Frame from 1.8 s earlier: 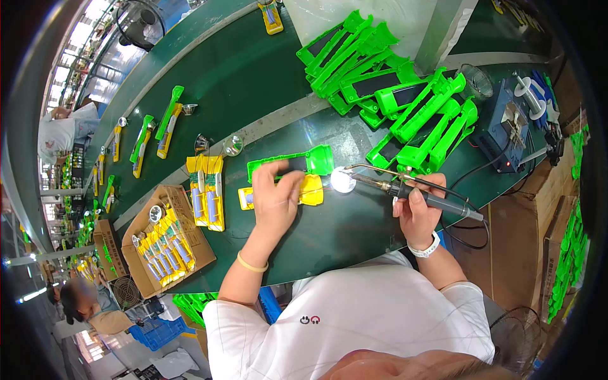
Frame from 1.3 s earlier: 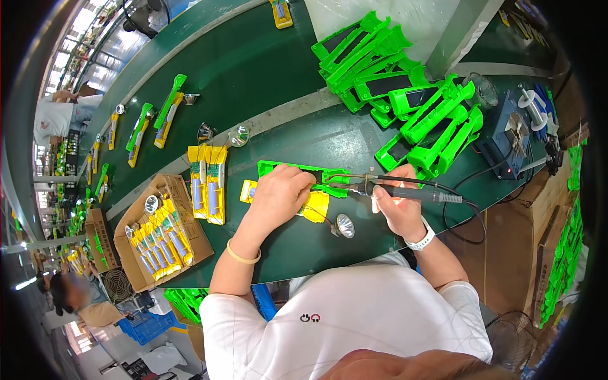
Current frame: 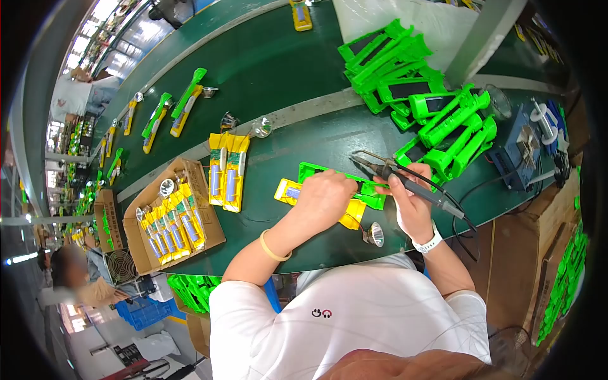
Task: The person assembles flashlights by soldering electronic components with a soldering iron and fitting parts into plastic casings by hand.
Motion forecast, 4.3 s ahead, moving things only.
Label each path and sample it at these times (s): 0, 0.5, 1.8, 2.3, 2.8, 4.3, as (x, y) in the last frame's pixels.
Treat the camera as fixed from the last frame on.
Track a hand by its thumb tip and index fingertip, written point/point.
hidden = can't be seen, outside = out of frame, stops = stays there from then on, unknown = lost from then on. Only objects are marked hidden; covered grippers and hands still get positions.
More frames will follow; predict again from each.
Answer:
soldering iron: (410, 185) (415, 194) (453, 213) (531, 181) (503, 216) (435, 187)
green flashlight casing: (344, 183) (344, 182) (346, 186) (350, 188) (348, 188) (281, 76)
yellow flashlight body with battery and reflector: (318, 203) (318, 203) (318, 203) (318, 203) (318, 203) (283, 91)
green flashlight casing: (380, 59) (380, 59) (380, 59) (380, 59) (367, 86) (329, 170)
left hand: (349, 195)/(348, 190) (314, 189)/(313, 181) (308, 182)/(310, 180) (317, 177)/(314, 172) (326, 86)/(330, 78) (267, 109)/(263, 81)
right hand: (390, 180)/(397, 171) (384, 188)/(392, 178) (436, 201)/(447, 191) (528, 166)/(530, 148) (511, 222)/(509, 200) (434, 191)/(433, 170)

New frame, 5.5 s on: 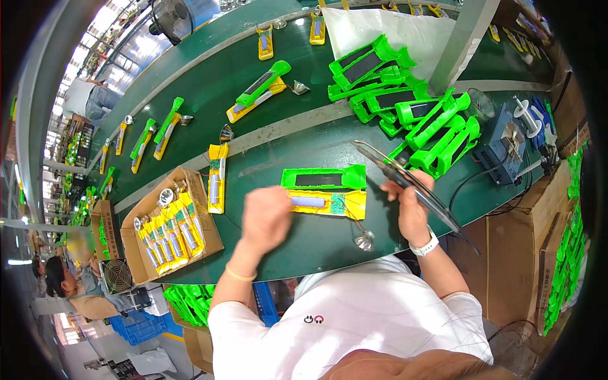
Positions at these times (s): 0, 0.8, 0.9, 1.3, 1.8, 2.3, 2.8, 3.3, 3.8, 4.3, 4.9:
soldering iron: (418, 193) (422, 207) (421, 208) (418, 213) (414, 213) (421, 211) (417, 210) (420, 213) (411, 212) (428, 210) (420, 217)
yellow flashlight body with battery and reflector: (323, 203) (334, 196) (335, 195) (332, 200) stops
left hand: (289, 210)/(291, 201) (330, 215)/(334, 204) (330, 215)/(334, 206) (330, 208)/(330, 202) (328, 210)/(328, 204) (329, 209)/(330, 203) (313, 223)/(300, 220) (327, 216)/(335, 208) (325, 214)/(338, 207) (328, 212)/(338, 207) (345, 200)/(345, 189)
right hand: (407, 192)/(405, 174) (405, 202)/(413, 195) (400, 203)/(409, 196) (390, 209)/(403, 202) (388, 210)/(398, 202) (398, 206)/(408, 199) (402, 204)/(411, 197) (394, 208)/(406, 203) (384, 211)/(398, 204) (414, 201)/(421, 197) (408, 212)/(411, 203)

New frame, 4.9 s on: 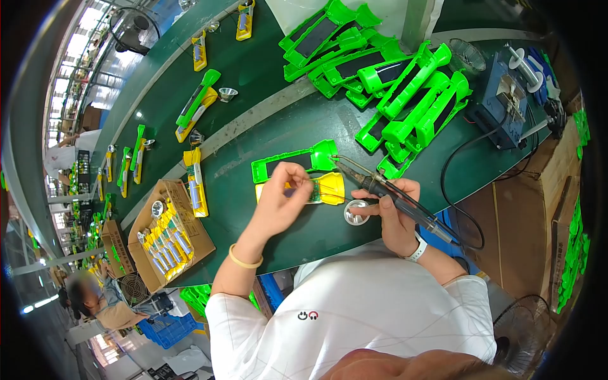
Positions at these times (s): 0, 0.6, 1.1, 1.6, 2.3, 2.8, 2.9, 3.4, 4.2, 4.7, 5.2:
soldering iron: (399, 202) (414, 190) (384, 168) (371, 160) (366, 157) (376, 170) (375, 170) (346, 185) (380, 189) (501, 132) (509, 83)
green flashlight casing: (295, 162) (299, 171) (298, 176) (297, 177) (297, 182) (300, 185) (300, 185) (292, 183) (299, 185) (308, 185) (299, 194)
left hand: (311, 191)/(308, 180) (305, 182)/(303, 171) (302, 185)/(305, 180) (303, 184)/(304, 182) (306, 187)/(306, 184) (290, 203)/(285, 195) (277, 197)/(272, 190) (267, 190)/(268, 185) (268, 191)/(268, 187) (270, 189)/(270, 188) (273, 179)/(279, 170)
right hand: (383, 199)/(388, 186) (390, 182)/(402, 172) (353, 175)/(366, 160) (341, 173)/(352, 159) (341, 157)/(350, 144) (352, 166)/(363, 156) (352, 167)/(363, 156) (318, 189)/(330, 178) (355, 186)/(367, 173) (494, 122)/(497, 98) (491, 72)/(489, 58)

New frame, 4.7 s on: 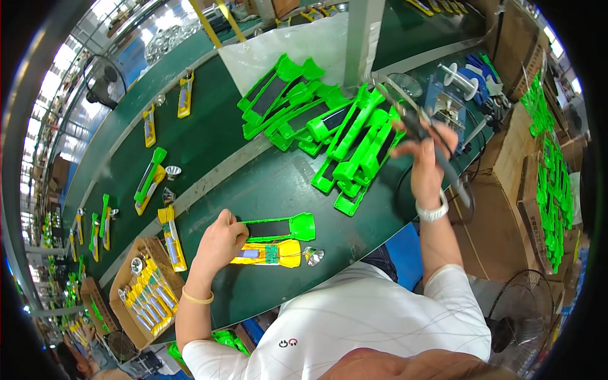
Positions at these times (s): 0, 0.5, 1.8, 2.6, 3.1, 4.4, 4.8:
soldering iron: (432, 147) (438, 102) (314, 210) (329, 200) (351, 209) (343, 218) (358, 220)
green flashlight casing: (275, 229) (265, 241) (173, 126) stops
yellow flashlight body with battery and reflector: (185, 96) (185, 96) (185, 96) (269, 236) (266, 229) stops
left hand: (243, 238)/(243, 237) (244, 229)/(249, 220) (183, 105)/(160, 108) (259, 254)/(254, 230) (253, 242)/(248, 225) (265, 234)/(263, 230) (266, 236)/(264, 230)
right hand: (424, 141)/(426, 120) (420, 98)/(417, 86) (293, 217)/(297, 203) (306, 194)/(302, 185) (339, 214)/(344, 197) (314, 225)/(322, 215) (329, 225)/(337, 209)

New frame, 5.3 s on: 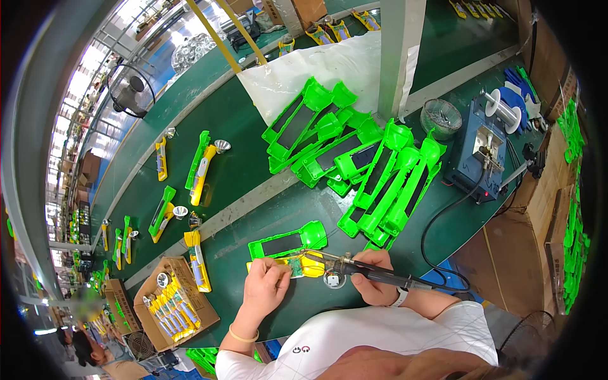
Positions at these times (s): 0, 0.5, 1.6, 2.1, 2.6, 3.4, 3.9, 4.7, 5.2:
soldering iron: (378, 275) (381, 276) (373, 268) (374, 264) (372, 265) (374, 268) (386, 268) (395, 269) (389, 268)
left hand: (288, 274)/(285, 270) (288, 275)/(287, 270) (275, 288)/(267, 286) (275, 281)/(270, 275) (282, 282)/(289, 274) (282, 283)/(291, 276) (286, 283)/(286, 274) (307, 262)/(301, 261) (303, 277)/(300, 269)
right hand: (351, 279)/(361, 263) (351, 277)/(362, 263) (353, 273)/(363, 258) (349, 266)/(359, 252) (345, 268)/(355, 260) (352, 268)/(361, 257) (368, 268)/(378, 255) (384, 267)/(390, 251) (374, 267)/(380, 250)

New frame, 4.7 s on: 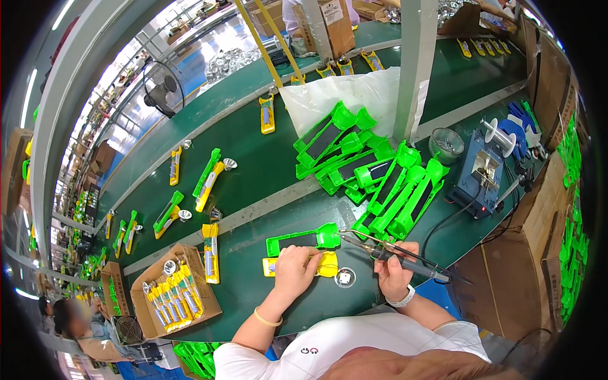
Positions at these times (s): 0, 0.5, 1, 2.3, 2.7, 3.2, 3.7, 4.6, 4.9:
soldering iron: (401, 263) (396, 260) (395, 259) (381, 257) (389, 256) (377, 255) stops
green flashlight casing: (302, 240) (302, 240) (302, 240) (308, 254) stops
yellow flashlight body with battery and reflector: (302, 265) (299, 270) (294, 273) stops
left hand: (321, 257)/(315, 256) (317, 268)/(315, 259) stops
right hand: (392, 259)/(397, 248) (383, 258)/(389, 246) (379, 255)/(385, 243) (360, 256)/(368, 244) (366, 256)/(372, 246) (360, 257)/(368, 245) stops

